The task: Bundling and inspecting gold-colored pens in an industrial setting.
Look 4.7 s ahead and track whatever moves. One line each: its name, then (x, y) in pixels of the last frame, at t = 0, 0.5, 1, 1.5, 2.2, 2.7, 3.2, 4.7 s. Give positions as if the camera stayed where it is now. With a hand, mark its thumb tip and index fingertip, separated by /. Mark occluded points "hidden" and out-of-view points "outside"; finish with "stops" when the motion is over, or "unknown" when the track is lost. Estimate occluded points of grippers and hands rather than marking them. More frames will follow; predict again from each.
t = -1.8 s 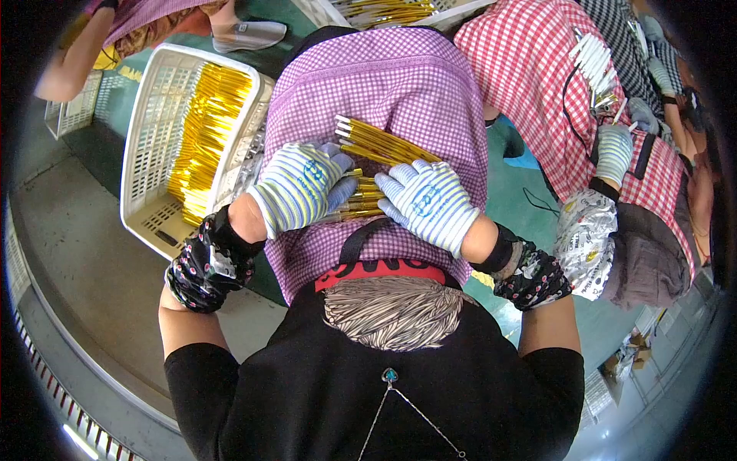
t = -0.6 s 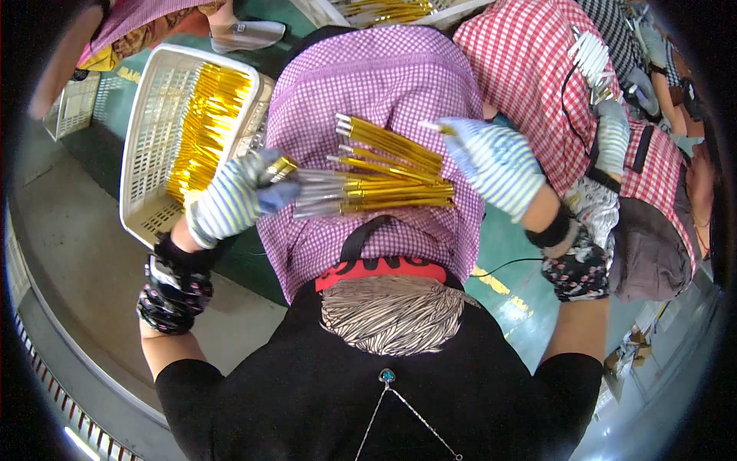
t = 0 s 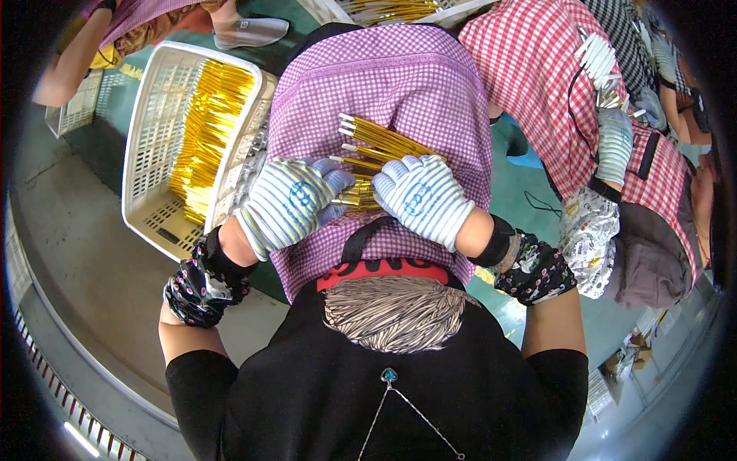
bunch of gold and silver foil sleeves: (349, 194) (362, 200) (362, 207) (330, 182) (341, 189) (349, 195) (346, 193) (320, 133)
left hand: (337, 208)/(344, 179) (353, 216)/(359, 190) (338, 200)/(355, 178) (330, 198)/(329, 169) (341, 186)/(356, 171) (367, 237)/(378, 195) (358, 240)/(375, 192) (350, 144)/(353, 111)
right hand: (387, 192)/(390, 183) (394, 202)/(404, 190) (392, 205)/(411, 196) (407, 152)/(393, 124) (381, 197)/(385, 186) (393, 215)/(408, 192) (396, 210)/(418, 191) (326, 197)/(314, 146)

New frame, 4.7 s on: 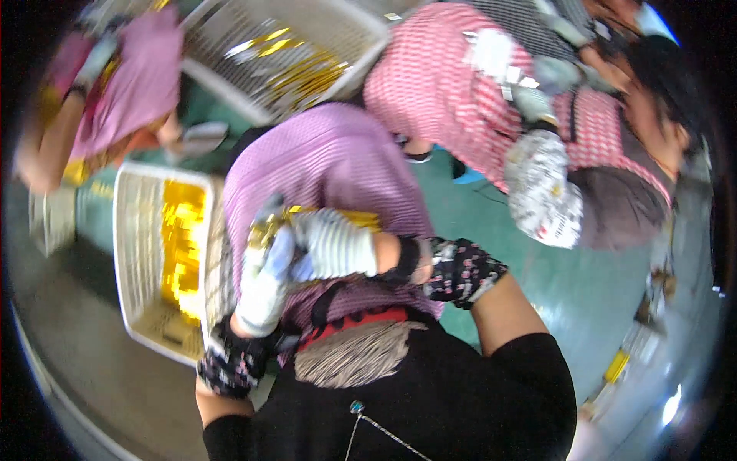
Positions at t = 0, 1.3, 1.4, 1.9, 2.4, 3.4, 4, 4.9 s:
bunch of gold and silver foil sleeves: (265, 228) (531, 85) (502, 80) hidden hidden hidden hidden hidden
left hand: (286, 232)/(285, 202) (289, 274)/(286, 243) (291, 278)/(288, 248) (301, 279)/(299, 258) (287, 260)/(290, 243) (280, 286)/(289, 265) (310, 273)/(309, 251) (269, 275)/(276, 268)
right hand: (285, 278)/(265, 239) (511, 69)/(505, 64) (510, 70)/(504, 64) (331, 217)/(320, 210) (313, 257)/(310, 244) (351, 241)/(362, 228) (333, 269)/(334, 257) (370, 214)/(380, 204)

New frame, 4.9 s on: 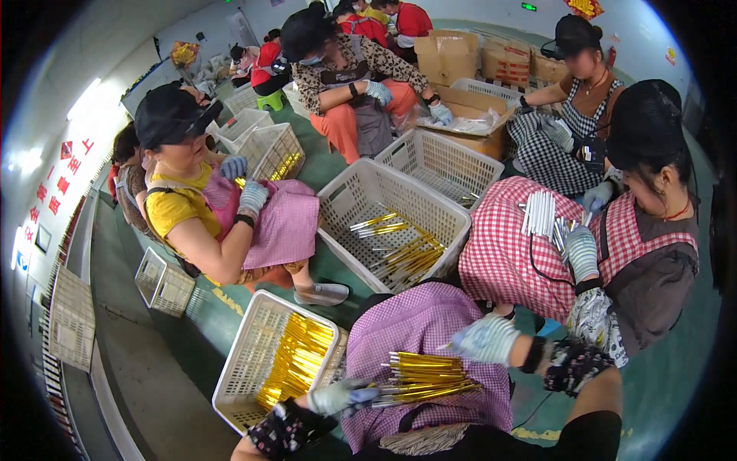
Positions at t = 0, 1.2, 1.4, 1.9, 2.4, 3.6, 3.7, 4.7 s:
bunch of gold and silver foil sleeves: hidden (389, 406) (394, 403) (403, 398) stops
left hand: (373, 393)/(378, 392) (395, 409)/(394, 391) (399, 408)/(394, 392) (406, 409)/(399, 395) (409, 405)/(410, 390) stops
right hand: (455, 352)/(463, 346) (418, 395)/(422, 390) (419, 399)/(428, 392) stops

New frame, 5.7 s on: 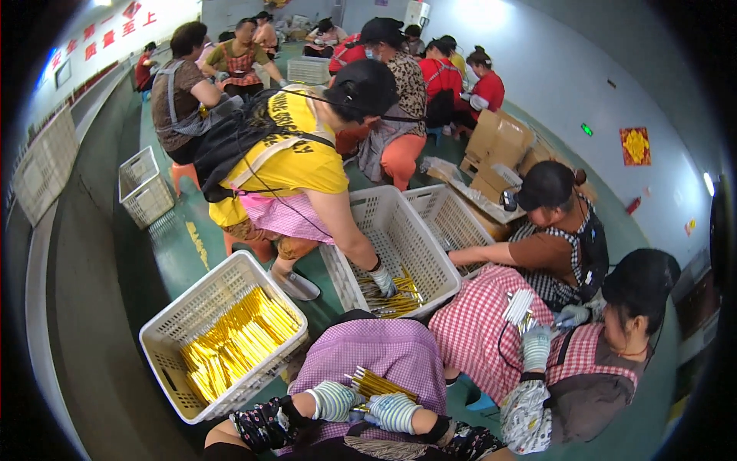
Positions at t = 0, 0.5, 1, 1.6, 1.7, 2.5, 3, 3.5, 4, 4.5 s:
bunch of gold and silver foil sleeves: hidden hidden hidden (370, 413) (367, 408) (337, 395) (345, 402) (353, 409) (350, 414) (316, 410)
left hand: (357, 415)/(359, 403) (358, 411)/(362, 403) (361, 411)/(367, 398) (361, 415)/(373, 404) (361, 423)/(372, 408) (330, 402)/(336, 387) (336, 414)/(346, 402) (348, 400)/(344, 397) (358, 433)/(354, 430) (319, 429)/(322, 417)
right hand: (364, 416)/(373, 411) (369, 414)/(379, 407) (372, 414)/(378, 403) (382, 411)/(390, 406) (388, 414)/(396, 407) (393, 388)/(390, 376) (367, 419)/(373, 414) (370, 415)/(373, 413) (391, 422)/(393, 412) (396, 417)/(405, 413)

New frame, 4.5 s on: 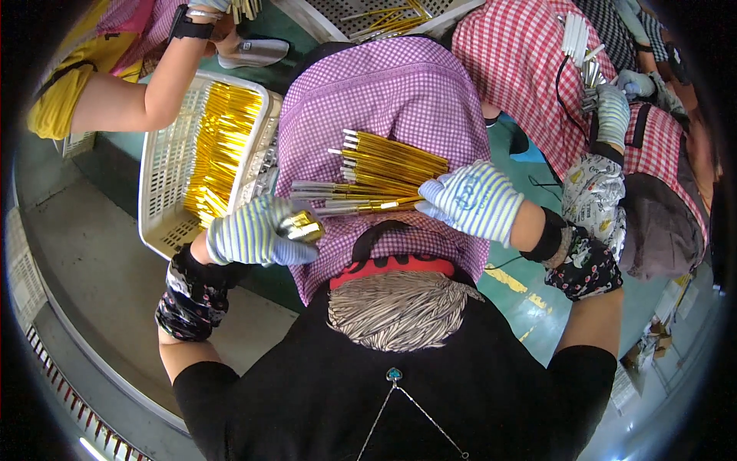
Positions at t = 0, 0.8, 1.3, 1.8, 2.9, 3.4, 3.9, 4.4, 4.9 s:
bunch of gold and silver foil sleeves: (302, 227) (350, 196) (345, 181) (353, 166) (363, 163) (362, 160) (358, 155) stops
left hand: (312, 257)/(315, 232) (340, 209)/(339, 187) (351, 198)/(345, 167) (360, 191)/(367, 159) (370, 191)/(374, 157) (368, 189)/(377, 156) (364, 187)/(379, 158) (356, 186)/(362, 157) (361, 186)/(363, 159)
right hand: (421, 204)/(434, 194) (387, 207)/(391, 193) (364, 193)/(374, 180) (368, 187)/(374, 170) (375, 185)/(376, 169) (372, 180)/(377, 167) (368, 175)/(370, 163) (364, 177)/(366, 166) (371, 184)/(374, 177)

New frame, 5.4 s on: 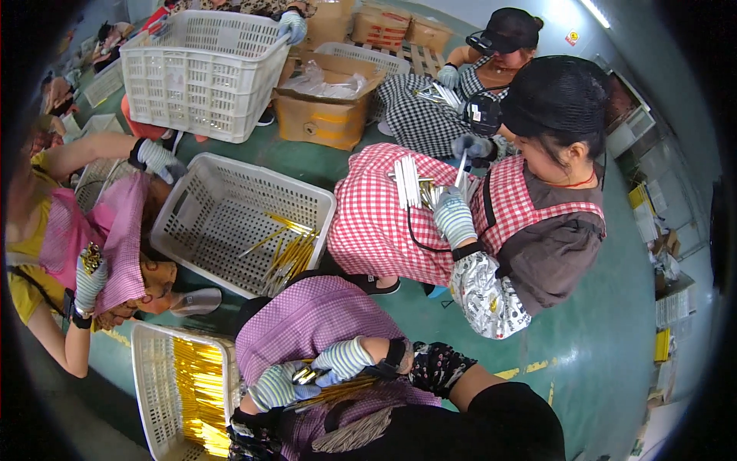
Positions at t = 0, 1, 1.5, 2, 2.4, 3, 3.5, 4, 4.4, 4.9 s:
bunch of gold and silver foil sleeves: (305, 375) (284, 424) (280, 393) (268, 385) (277, 399) (294, 392) (307, 386) (302, 396) (298, 403) (291, 409)
left hand: (318, 392)/(312, 372) (304, 442)/(301, 427) (293, 402)/(281, 388) (284, 390)/(278, 384) (295, 399)/(278, 386) (304, 392)/(305, 383) (319, 398)/(321, 384) (310, 401)/(302, 382) (311, 416)/(305, 399) (311, 429)/(311, 417)
right hand: (319, 386)/(319, 380) (376, 344)/(379, 334) (332, 394)/(319, 383) (336, 391)/(339, 386) (334, 399)/(324, 395) (320, 382)/(317, 387) (338, 383)/(342, 372) (334, 377)/(325, 371) (333, 386)/(331, 374) (334, 394)/(334, 382)

